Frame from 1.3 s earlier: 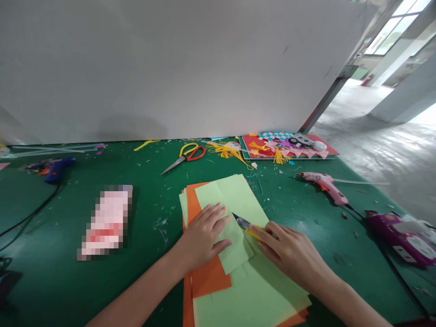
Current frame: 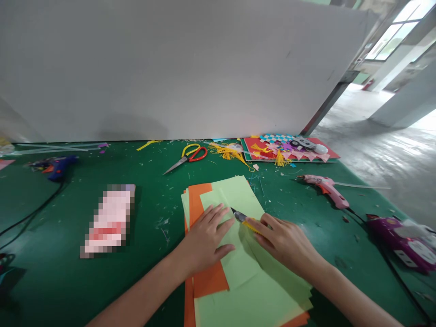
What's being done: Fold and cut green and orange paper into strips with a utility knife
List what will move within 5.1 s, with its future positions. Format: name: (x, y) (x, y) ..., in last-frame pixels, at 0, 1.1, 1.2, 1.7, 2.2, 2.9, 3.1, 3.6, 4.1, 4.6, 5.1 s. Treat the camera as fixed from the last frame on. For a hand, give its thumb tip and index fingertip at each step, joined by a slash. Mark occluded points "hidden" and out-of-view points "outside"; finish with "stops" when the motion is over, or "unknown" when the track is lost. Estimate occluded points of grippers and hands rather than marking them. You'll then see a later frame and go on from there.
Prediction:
yellow utility knife: (253, 225) (248, 216) (248, 216) (243, 208) (241, 203) (249, 190) stops
light green paper strip: (232, 237) (232, 238) (232, 238) hidden hidden (229, 238) (228, 239) (223, 217) (225, 209) (231, 204) (208, 217)
left hand: (234, 248)/(236, 221) (229, 222)/(229, 205) (229, 223)/(229, 205) unknown
right hand: (257, 231)/(248, 220) (252, 222)/(241, 211) (251, 222)/(241, 210) (247, 214)/(238, 203) (244, 208)/(234, 197) (244, 216)/(236, 199) (244, 288)/(218, 232) (240, 245)/(230, 246) (244, 209)/(253, 221) (257, 195)/(244, 198) (228, 183)/(211, 186)

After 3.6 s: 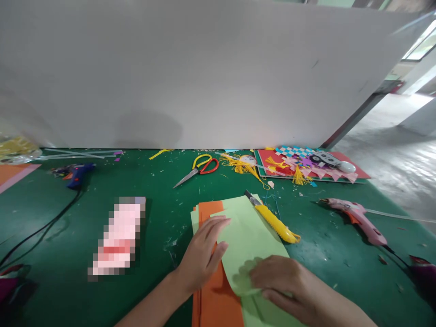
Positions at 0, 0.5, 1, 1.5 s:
light green paper strip: (240, 255) (241, 241) (250, 242) (225, 260)
left hand: (226, 242)/(232, 221) (240, 259)/(242, 236) (229, 243)/(242, 240) (223, 239)/(229, 242)
right hand: (261, 298)/(248, 294) (264, 246)/(273, 260) (283, 240)/(265, 235) (250, 225)/(228, 220)

